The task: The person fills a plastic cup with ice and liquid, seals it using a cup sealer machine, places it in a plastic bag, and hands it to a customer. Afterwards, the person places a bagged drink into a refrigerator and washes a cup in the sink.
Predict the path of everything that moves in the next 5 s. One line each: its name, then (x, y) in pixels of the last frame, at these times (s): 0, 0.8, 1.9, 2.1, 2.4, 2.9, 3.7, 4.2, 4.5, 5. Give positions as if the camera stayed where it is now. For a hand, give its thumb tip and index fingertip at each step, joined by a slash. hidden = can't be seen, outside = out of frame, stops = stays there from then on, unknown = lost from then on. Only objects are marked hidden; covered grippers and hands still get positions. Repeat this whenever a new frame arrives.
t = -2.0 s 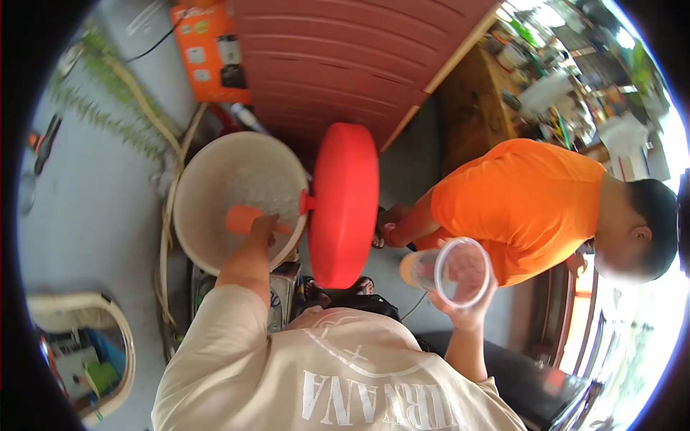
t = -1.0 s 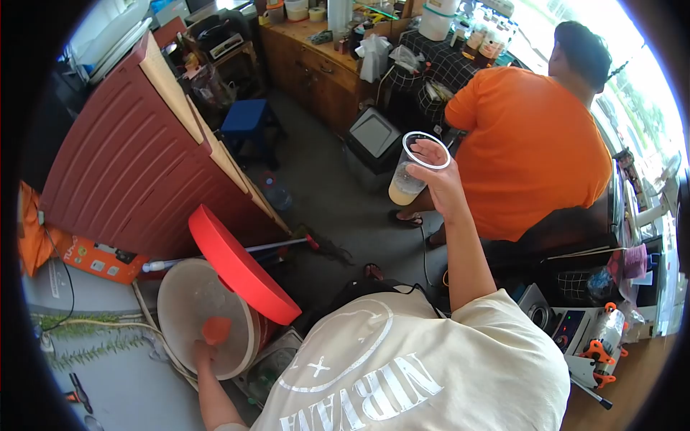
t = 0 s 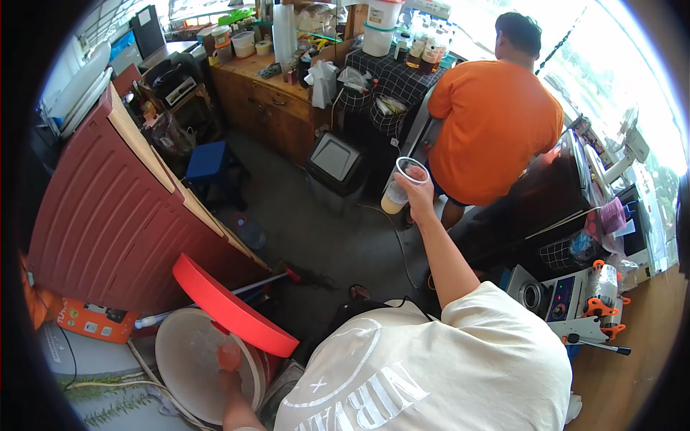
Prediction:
clear plastic cup: (403, 184) (419, 188) (382, 201) (370, 199) (321, 206) (257, 240) (350, 190) (376, 203) (400, 224) (413, 247)
left hand: (235, 371)/(230, 371) (236, 370)/(231, 370) (238, 367)/(231, 370) (238, 369)/(229, 370) (203, 355)/(183, 357) (251, 336)/(200, 330) (273, 315)/(219, 313) (210, 354)/(195, 347) (210, 354)/(201, 349) (227, 348)/(223, 345)
right hand: (396, 174)/(409, 165) (409, 181)/(426, 170) (371, 205)/(382, 178) (359, 206)/(367, 175) (315, 219)/(311, 178) (256, 266)/(239, 215) (337, 197)/(340, 159) (367, 204)/(370, 171) (391, 234)/(395, 198) (402, 260)/(408, 225)

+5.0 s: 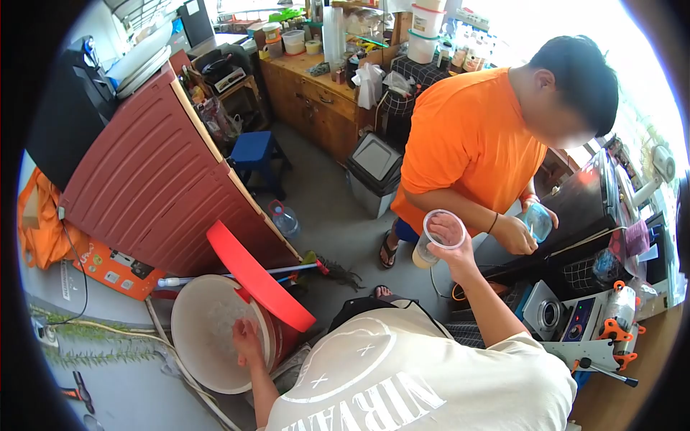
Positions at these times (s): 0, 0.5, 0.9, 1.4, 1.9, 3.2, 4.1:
clear plastic cup: (438, 237) (461, 237) (476, 234) (472, 229) (437, 238) (418, 229) (364, 244)
orange ice scoop: (247, 335) (247, 335) (247, 335) (245, 332) (244, 332) (228, 323) (205, 342)
left hand: (245, 319)/(241, 316) (248, 320)/(246, 317) (247, 321)/(244, 319) (235, 331)/(224, 331) (247, 353)/(239, 351) (226, 339)/(224, 334) (209, 365)/(206, 362)
right hand: (426, 248)/(436, 216) (449, 237)/(466, 215) (466, 230)/(483, 216) (463, 228)/(478, 211) (432, 232)/(441, 213) (405, 234)/(419, 206) (356, 256)/(359, 219)

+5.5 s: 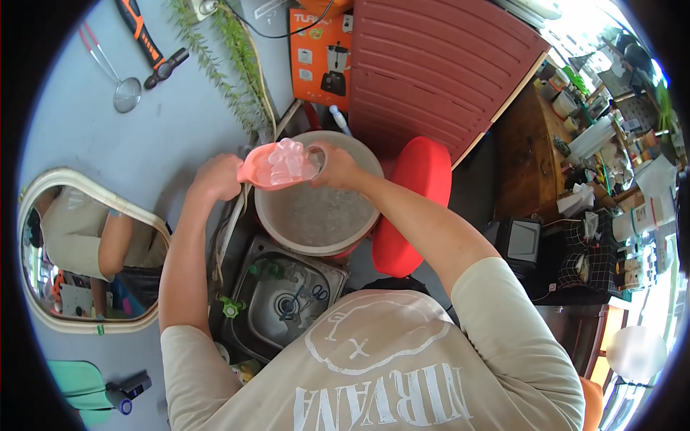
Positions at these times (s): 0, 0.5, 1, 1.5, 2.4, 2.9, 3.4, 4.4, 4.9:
clear plastic cup: (316, 162) (317, 160) (324, 162) (334, 156) (381, 154) (361, 159) (353, 162) (373, 148) (394, 150)
orange ice scoop: (275, 166) (280, 151) (293, 132) (293, 101) (328, 181) (318, 117) (308, 140) (299, 168) (304, 192)
left hand: (231, 179)/(238, 176) (229, 158)/(236, 155) (239, 119)/(246, 118) (241, 103)/(243, 106) (309, 191)/(315, 187) (257, 129)/(265, 123) (243, 147)/(253, 145) (256, 178)/(258, 177) (298, 204)/(296, 201)
right hand: (311, 183)/(311, 146) (307, 178)/(313, 142) (311, 173)/(313, 141) (324, 166)/(329, 134) (367, 164)/(380, 134) (352, 175)/(365, 140) (339, 180)/(355, 139) (366, 167)/(371, 128) (386, 169)/(391, 130)

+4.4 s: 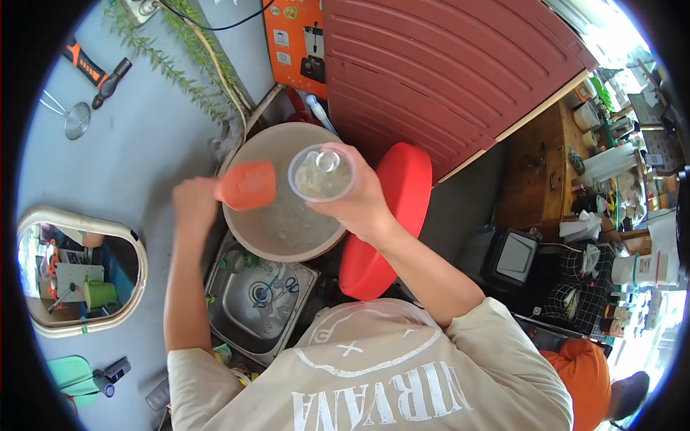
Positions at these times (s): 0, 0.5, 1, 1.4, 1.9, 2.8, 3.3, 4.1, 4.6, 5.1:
clear plastic cup: (321, 176) (351, 176) (347, 178) (341, 177) (341, 175) (361, 151) (329, 76) (288, 188) outside outside
orange ice scoop: (246, 186) (281, 184) (295, 178) (259, 146) (264, 162) (282, 205) (282, 205) hidden hidden hidden
red ice bucket lid: (386, 221) (386, 221) (386, 221) (386, 221) (386, 221) (358, 240) (323, 251) (281, 200) (246, 268) (246, 268)
left hand: (209, 189)/(212, 187) (275, 196)/(273, 191) (270, 199)/(277, 190) (207, 165)/(216, 155) (204, 189)/(214, 177) (350, 201)/(346, 199) (302, 226)/(302, 222) (292, 184)/(274, 178) outside outside
right hand: (307, 202)/(323, 147) (336, 202)/(351, 148) (334, 201)/(345, 152) (329, 207)/(337, 152) (326, 205)/(334, 147) (336, 184)/(351, 107) (354, 113)/outside (280, 225)/(259, 139) outside outside

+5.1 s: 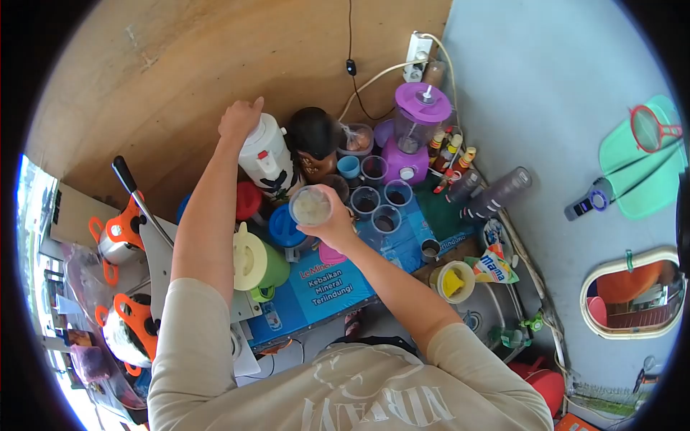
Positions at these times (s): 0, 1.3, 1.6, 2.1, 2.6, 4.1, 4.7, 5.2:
clear plastic cup: (310, 207) (283, 188) (288, 190) (293, 282) (229, 381) hidden hidden hidden
cup sealer sliding metal tray: (241, 350) (241, 350) (241, 350) (241, 350) (241, 350) (227, 328) (208, 352) (208, 352)
left hand: (263, 98)/(250, 106) (256, 100)/(247, 111) (249, 93)/(239, 94) (314, 295)/(268, 262) (239, 382)/(208, 370) (143, 326)/(133, 310) (129, 362)/(127, 336) (132, 361)/(126, 337)
right hand: (300, 225)/(314, 185) (273, 204)/(286, 170) (278, 207)/(289, 172) (290, 301)/(283, 263) (278, 382)/(265, 356) (221, 325)/(222, 317) (74, 272)/(71, 250) (108, 253)/(109, 234)

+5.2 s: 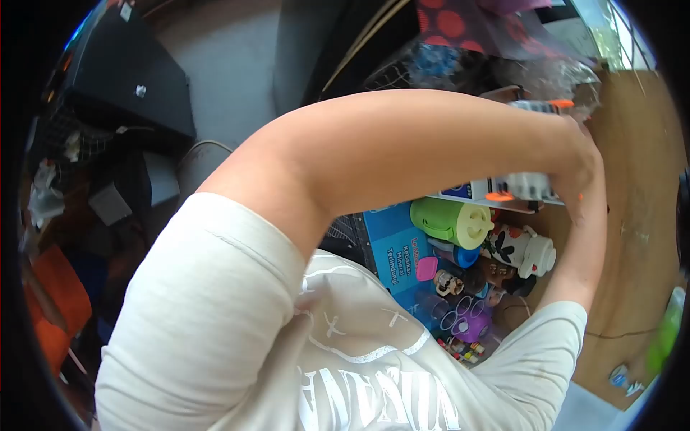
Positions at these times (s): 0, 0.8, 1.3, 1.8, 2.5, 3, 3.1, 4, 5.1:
clear plastic cup: hidden hidden hidden hidden hidden hidden hidden (397, 155) (507, 307)
cup sealer lever with black grip: (564, 191) (564, 191) (573, 228) (505, 236) (573, 206) stops
cup sealer sliding metal tray: (429, 181) (429, 181) (429, 181) (429, 181) (429, 181) (417, 157) (415, 153) (380, 157) (462, 227)
left hand: (568, 220)/(558, 174) (566, 202)/(555, 168) (564, 199)/(555, 166) (567, 198)/(564, 167) (569, 203)/(575, 172) (464, 172)/(473, 139) (427, 154)/(419, 134) (344, 159)/(343, 158) (603, 104)/(604, 97)
right hand: (565, 128)/(568, 129) (560, 136)/(561, 136) (628, 231)/(618, 234) (500, 256)/(494, 258) (625, 199)/(618, 193) (517, 158)/(579, 136) (507, 158)/(572, 132) (382, 165)/(409, 143) (502, 316)/(508, 300)

